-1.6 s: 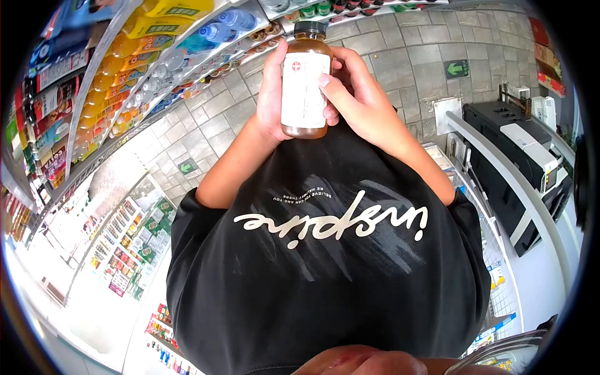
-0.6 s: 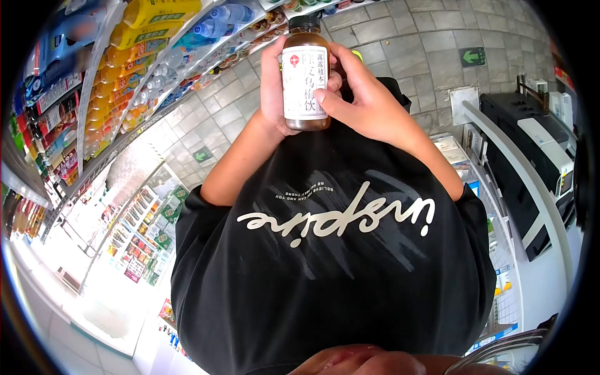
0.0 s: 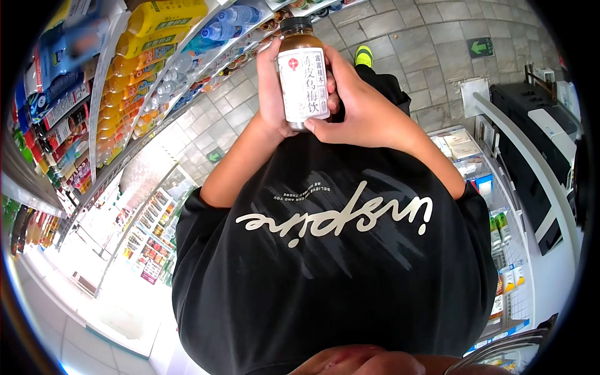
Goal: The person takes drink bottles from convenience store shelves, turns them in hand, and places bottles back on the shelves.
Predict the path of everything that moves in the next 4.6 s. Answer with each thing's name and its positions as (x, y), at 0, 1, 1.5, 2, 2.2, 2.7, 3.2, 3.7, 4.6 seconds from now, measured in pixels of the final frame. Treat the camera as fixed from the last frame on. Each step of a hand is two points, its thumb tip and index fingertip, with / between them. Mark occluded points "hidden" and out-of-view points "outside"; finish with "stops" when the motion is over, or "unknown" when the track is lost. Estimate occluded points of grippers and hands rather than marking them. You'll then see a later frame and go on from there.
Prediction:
amber plum drink bottle with black cap and white label: (303, 75) (311, 62) (313, 49) (344, 51) (347, 54) (353, 60) (357, 63) (359, 61) (354, 64)
left hand: (270, 41)/(328, 60) (272, 33)/(318, 31) (275, 33)/(309, 28) (318, 56)/(316, 30) (322, 63)/(318, 30) (336, 71)/(331, 31) (339, 76)/(338, 36) (342, 76)/(345, 42) (331, 76)/(338, 50)
right hand: (311, 127)/(317, 46) (307, 121)/(334, 29) (312, 96)/(335, 29) (325, 71)/(348, 33) (333, 65)/(341, 37) (367, 52)/(349, 32) (384, 42)/(341, 37) (389, 37)/(344, 35) (383, 42)/(342, 39)

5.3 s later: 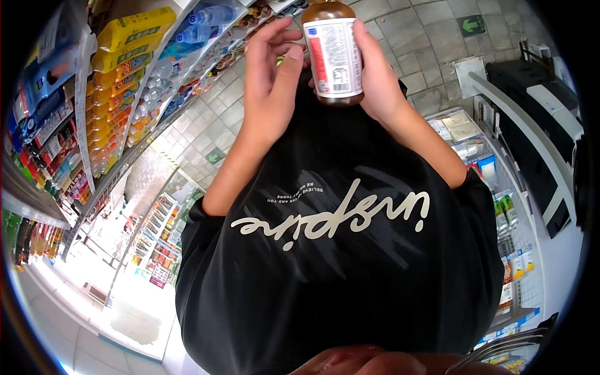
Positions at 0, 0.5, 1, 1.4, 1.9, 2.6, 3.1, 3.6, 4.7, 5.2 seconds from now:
amber plum drink bottle with black cap and white label: (334, 51) (300, 63) (215, 80) (178, 107) (157, 138) (180, 136) (183, 147) (192, 135) (187, 152) (184, 157)
amber plum drink bottle with black cap and white label: hidden hidden outside outside outside outside outside (178, 6) (250, 108) (245, 108)
left hand: (298, 47)/(292, 23) (260, 38)/(316, 33) (173, 67)/(219, 40) (149, 100)/(172, 80) (136, 131)/(147, 116) (163, 130)/(176, 115) (166, 143)/(174, 132) (170, 130)/(185, 112) (163, 139)/(179, 127) (160, 155)/(190, 132)
right hand: (362, 22)/(316, 30) (339, 78)/(355, 65) (224, 153)/(219, 130) (183, 173)/(173, 154) (152, 158)/(133, 138) (100, 29)/outside (104, 36)/outside (120, 77)/(117, 47) (172, 107)/(187, 100) (190, 132)/(194, 113)

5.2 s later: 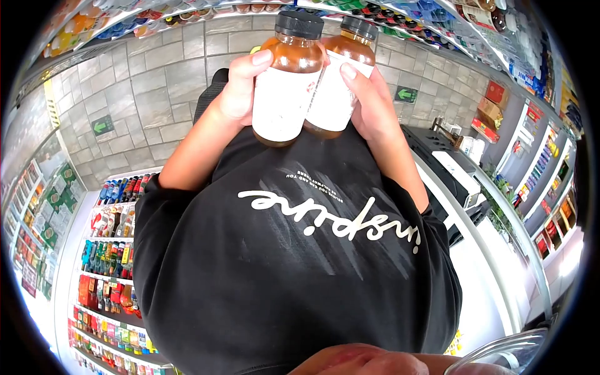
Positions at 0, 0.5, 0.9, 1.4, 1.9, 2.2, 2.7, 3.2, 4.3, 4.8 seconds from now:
amber plum drink bottle with black cap and white label: (287, 82) (267, 75) (268, 79) (279, 75) (290, 73) (291, 67) (292, 57) (305, 43) (324, 55) (319, 60)
amber plum drink bottle with black cap and white label: (339, 81) (351, 90) (353, 84) (352, 84) (354, 81) (354, 74) (365, 73) (366, 70) (363, 79) (361, 81)
left hand: (256, 43)/(316, 57) (252, 46)/(288, 53) (270, 67)/(277, 36) (297, 77)/(285, 32) (298, 64)/(292, 25) (283, 41)/(293, 24) (278, 40)/(294, 14) (319, 68)/(309, 10) (339, 71)/(325, 19) (328, 63)/(317, 24)
right hand: (347, 64)/(337, 44) (387, 63)/(328, 49) (383, 54)/(320, 43) (376, 58)/(325, 50) (389, 44)/(326, 45) (388, 37)/(333, 35) (391, 30)/(343, 26) (393, 32)/(352, 18) (373, 70)/(371, 31) (374, 68)/(361, 35)

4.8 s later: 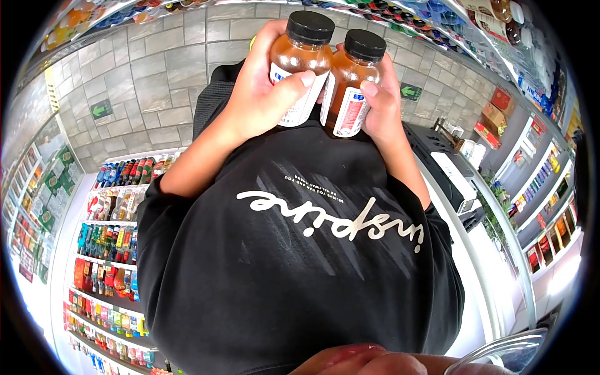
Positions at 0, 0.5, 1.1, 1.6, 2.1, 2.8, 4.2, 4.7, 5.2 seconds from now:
amber plum drink bottle with black cap and white label: (298, 71) (315, 71) (337, 67) (325, 58) (274, 71) (339, 60) outside outside outside
amber plum drink bottle with black cap and white label: (352, 86) (366, 84) (399, 80) (395, 76) (360, 95) (388, 77) outside outside outside
left hand: (307, 75)/(300, 29) (318, 56)/(320, 27) (317, 18)/(365, 50) (300, 3)/(353, 31) (267, 16)/(317, 42) outside/(374, 36) unknown
right hand: (360, 81)/(352, 39) (380, 72)/(360, 43) (432, 45)/(383, 49) (427, 43)/(375, 34) (393, 67)/(348, 57) (395, 51)/(378, 44) outside unknown

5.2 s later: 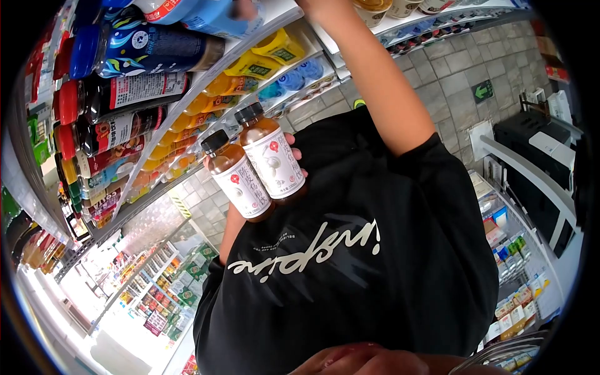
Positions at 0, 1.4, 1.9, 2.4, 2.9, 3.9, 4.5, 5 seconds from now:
amber plum drink bottle with black cap and white label: (237, 178) (247, 185) (243, 188) (249, 191) (253, 190) (257, 182) (255, 180) (242, 180)
amber plum drink bottle with black cap and white label: (272, 156) (280, 165) (275, 170) (283, 170) (285, 171) (290, 163) (289, 161) (274, 160)
amber plum drink bottle with black cap and white label: hidden (361, 118) (333, 162) (320, 159) (341, 152) (361, 148) (354, 150) (359, 148)
left hand: (205, 158)/(277, 124) (215, 157)/(288, 136) (221, 167)/(283, 141) (252, 159)/(297, 156) (243, 166)/(291, 148) (246, 156)/(298, 134) (252, 152)/(301, 136) (209, 159)/(283, 133)
right hand: outside (400, 60)/(384, 59) (350, 126)/(315, 125) (313, 162)/(314, 124) (348, 117)/(317, 135) (375, 115)/(336, 116) (372, 112)/(330, 120) (364, 124)/(352, 116)

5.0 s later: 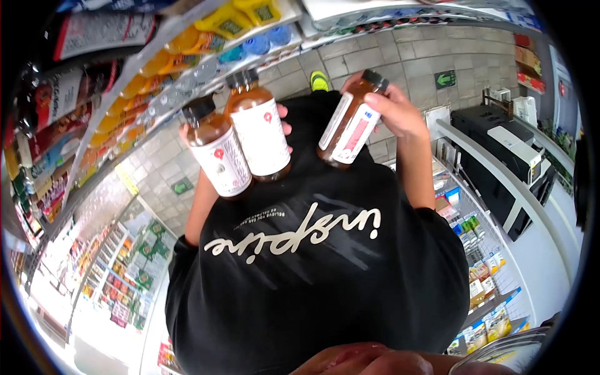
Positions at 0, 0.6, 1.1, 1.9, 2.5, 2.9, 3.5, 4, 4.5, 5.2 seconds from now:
amber plum drink bottle with black cap and white label: (218, 152) (209, 170) (200, 176) (192, 184) (197, 178) (195, 178) (198, 163) (216, 153) (221, 164) (220, 174)
amber plum drink bottle with black cap and white label: (258, 128) (250, 143) (239, 152) (228, 158) (234, 149) (230, 147) (233, 132) (275, 113) (327, 59) outside
amber plum drink bottle with black cap and white label: (353, 122) (361, 101) outside outside outside outside hidden hidden hidden hidden
left hand: (176, 126)/(270, 97) (173, 147)/(257, 110) (187, 146)/(248, 122) (180, 159)/(236, 125) (189, 149)/(238, 118) (183, 149)/(231, 117) (159, 134)/(235, 96) (179, 128)/(248, 77) (178, 143)/(250, 134) (180, 150)/(245, 147)
right hand: (365, 97)/(346, 87) (372, 81)/(383, 59) outside outside outside outside (301, 57)/(301, 57) (269, 134)/(270, 87) (320, 82)/(333, 47) outside

